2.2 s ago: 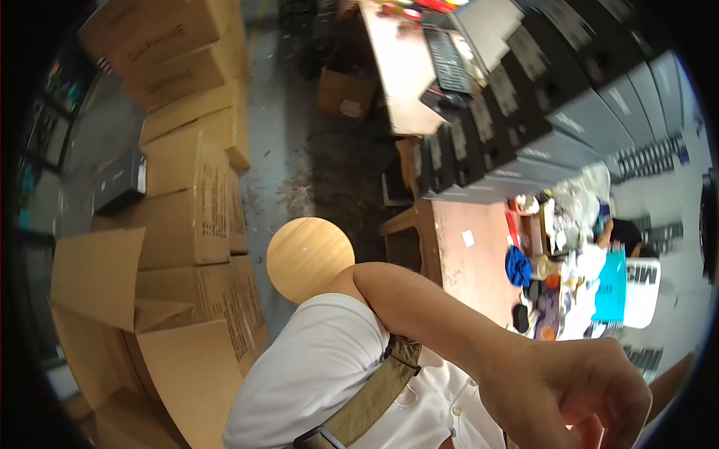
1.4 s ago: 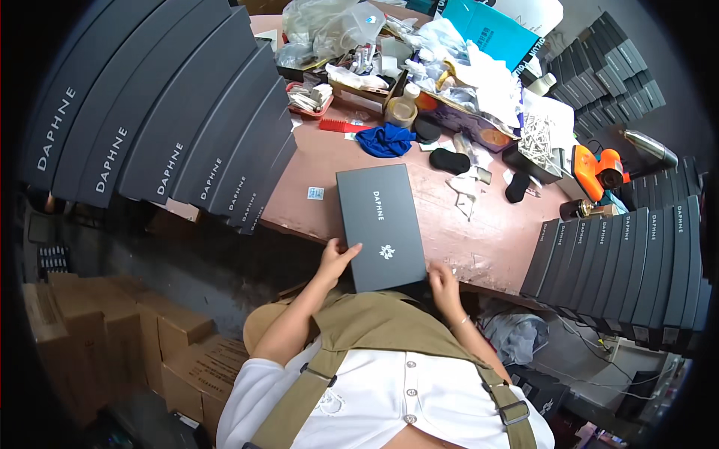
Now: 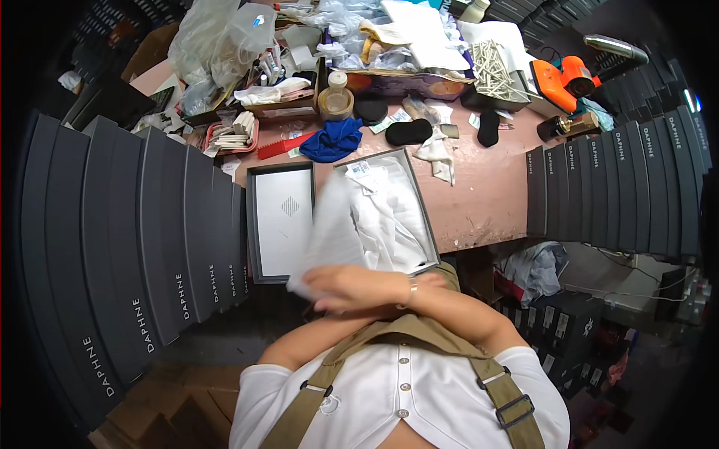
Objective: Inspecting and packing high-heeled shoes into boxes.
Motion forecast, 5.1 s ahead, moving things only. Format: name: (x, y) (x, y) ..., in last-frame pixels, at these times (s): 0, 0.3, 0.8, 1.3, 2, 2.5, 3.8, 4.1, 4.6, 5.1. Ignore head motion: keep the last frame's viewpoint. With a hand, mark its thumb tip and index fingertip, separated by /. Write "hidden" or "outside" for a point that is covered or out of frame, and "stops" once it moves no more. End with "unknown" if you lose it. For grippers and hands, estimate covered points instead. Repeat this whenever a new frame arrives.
grey shoebox base with white interior: (388, 216) (381, 218) (381, 218) (381, 218) (381, 218) (379, 218) (382, 207) (375, 207) (376, 199) (374, 217)
translucent white foam sheet: (326, 238) (310, 218) (310, 218) (310, 218) (308, 215) (441, 200) (337, 196) (333, 201) (335, 216) (329, 195)
shoe wrapped in white dust bag: (384, 222) (384, 219) (438, 260) (476, 188) stops
white high-heeled shoe: hidden hidden hidden hidden hidden (395, 216) (377, 211) (375, 215) (375, 217) (378, 210)
white fabric dust bag: hidden hidden hidden hidden hidden (395, 216) (377, 211) (375, 215) (375, 217) (378, 210)
small blue-and-white packet: (359, 171) (366, 174) (366, 174) hidden hidden hidden hidden hidden (455, 109) (372, 186)
left hand: (422, 294)/(427, 270) (360, 242)/(341, 220) (364, 209)/(351, 174) (364, 237)/(373, 228) (356, 247)/(340, 218) (359, 231)/(337, 210) (340, 224)/(349, 221) (339, 230)/(333, 222) (339, 238)/(331, 228) (343, 228)/(329, 215)
right hand: (327, 304)/(320, 285) (389, 250)/(393, 226) (465, 271)/(449, 252) (397, 225)/(399, 196) (406, 207)/(409, 201) (449, 240)/(446, 243) (423, 222)/(421, 195) (430, 172)/(428, 166) (453, 124)/(457, 121) (374, 223)/(376, 192)

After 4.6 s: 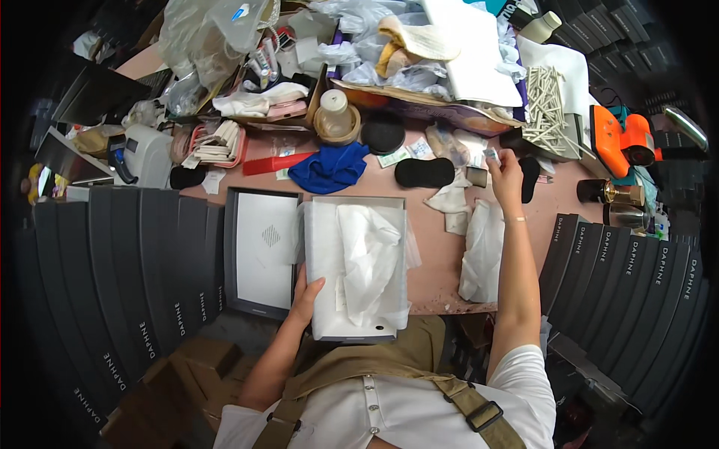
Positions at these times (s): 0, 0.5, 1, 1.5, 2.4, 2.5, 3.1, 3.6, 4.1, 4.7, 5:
grey shoebox base with white interior: (357, 268) (347, 296) stops
translucent white foam sheet: (321, 253) (315, 226) stops
white high-heeled shoe: (366, 260) (368, 261) (378, 269) (333, 296) (291, 275) (302, 279) (390, 294) (433, 292) (361, 287) stops
white fabric dust bag: (366, 260) (368, 261) (378, 285) (339, 315) (292, 282) (302, 287) (292, 262) (368, 272) (343, 262) stops
small blue-and-white packet: (491, 156) (362, 240) (331, 252) hidden hidden hidden hidden hidden hidden hidden hidden
thin shoe support stick: hidden hidden hidden hidden hidden hidden hidden (436, 306) (363, 308) (527, 185) hidden
left hand: (320, 279)/(318, 259) (323, 274)/(313, 252) (320, 300)/(325, 279) (289, 293)/(335, 275) (258, 271)/(284, 250) (273, 284)/(294, 261) (197, 240)/(216, 224) (360, 307)/(364, 291) (354, 286)/(363, 266) (347, 277)/(372, 276) (340, 284)/(366, 279)
right hand: (484, 166)/(491, 162) (361, 273)/(368, 242) (390, 274)/(396, 239) (352, 300)/(353, 289) (330, 335)/(327, 316) (324, 330)/(325, 305) (406, 332)/(423, 290) (456, 342)/(490, 307) (390, 313)/(403, 301) (517, 201)/(521, 194) (375, 268)/(384, 253)

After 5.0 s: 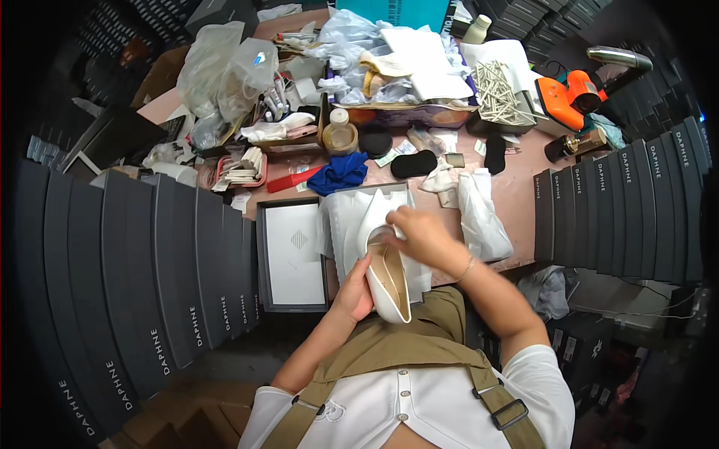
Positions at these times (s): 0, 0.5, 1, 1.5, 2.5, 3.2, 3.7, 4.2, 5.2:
white high-heeled shoe: (383, 258) (374, 303) (357, 295) (359, 303) (365, 306) (349, 317) (359, 309) (367, 314) (359, 317)
crumpled paper stuffing wad: (380, 237) (380, 252) (380, 267) hidden hidden hidden hidden hidden hidden
white toe-shaping insert: (379, 230) (364, 252) (350, 273) (350, 272) (390, 243) stops
left hand: (366, 254)/(386, 251) (359, 291)/(378, 287) (321, 268)/(354, 265) (321, 269)/(353, 265) (325, 280)/(348, 274) (318, 264)/(330, 261) (331, 253)/(339, 249) (347, 257)/(358, 252) (325, 255)/(342, 256)
right hand: (392, 229)/(396, 215) (368, 279)/(370, 275) (381, 280)/(388, 272) (350, 292)/(354, 281) (341, 304)/(338, 294) (334, 319)/(329, 313) (342, 284)/(348, 278) (353, 299)/(358, 286) (335, 322)/(341, 309)

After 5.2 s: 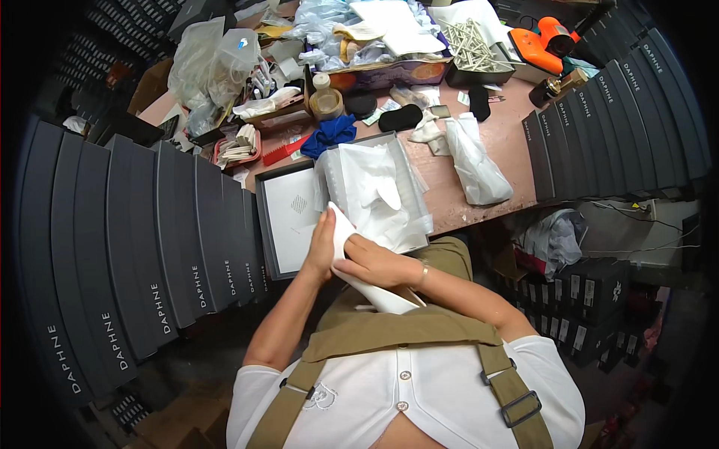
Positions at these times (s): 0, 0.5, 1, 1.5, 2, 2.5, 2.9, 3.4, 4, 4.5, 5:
white high-heeled shoe: (365, 267) (355, 243) (358, 234) (362, 239) (360, 239) (364, 252) (351, 243) (365, 236) (373, 238) (379, 240) (360, 234)
crumpled paper stuffing wad: hidden hidden hidden hidden (378, 191) (375, 192) (375, 198) (357, 227) (363, 229) (376, 218) hidden
white toe-shaping insert: (388, 192) (389, 197) (372, 232) (362, 229) (351, 228) (348, 230) (345, 232) (364, 217) (373, 217) hidden hidden
left hand: (323, 207)/(342, 211) (334, 239)/(356, 230) (323, 234)/(346, 219) (338, 234)/(352, 221) (342, 235)/(347, 228) (350, 244)/(350, 234) (335, 238)/(343, 233) (354, 232)/(355, 224) (365, 238)/(362, 226) (377, 240)/(372, 226) (359, 242)/(347, 210)
right hand: (340, 270)/(346, 261) (392, 206)/(385, 195) (385, 225)/(381, 209) (369, 244)/(363, 232) (380, 195)/(377, 184) (357, 222)/(339, 193) (379, 207)/(381, 194) (367, 236)/(365, 228) (377, 231)/(376, 219) (371, 229)/(375, 174) (385, 217)/(387, 178)

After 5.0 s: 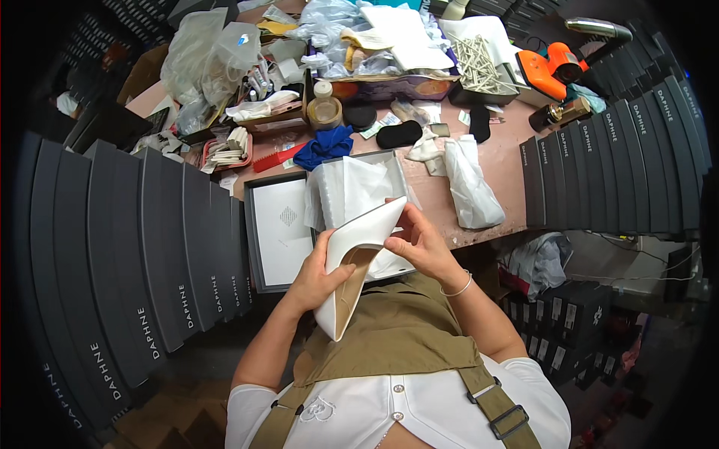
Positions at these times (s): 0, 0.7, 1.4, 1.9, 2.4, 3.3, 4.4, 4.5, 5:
white high-heeled shoe: (354, 258) (362, 272) (353, 281) (378, 251) (375, 248) (363, 269) (363, 269) (362, 266) (359, 271)
small white wiping cloth: (427, 150) (427, 150) (427, 150) (422, 159) (438, 187) (371, 234) (406, 228) (403, 239) (382, 199)
left hand: (352, 266)/(340, 230) (358, 280)/(346, 248) (356, 233)/(373, 228) (370, 211)/(375, 205) (370, 200)/(379, 191) (335, 218)/(362, 207) (336, 222)/(361, 209) (330, 221)/(358, 207) (328, 225)/(355, 209)
right hand: (383, 245)/(386, 202) (412, 216)/(391, 218) (427, 183)/(421, 184) (426, 138)/(430, 137) (434, 161)/(432, 155) (374, 239)/(369, 224) (367, 260)/(362, 248) (373, 277)/(365, 267) (387, 209)/(375, 191)

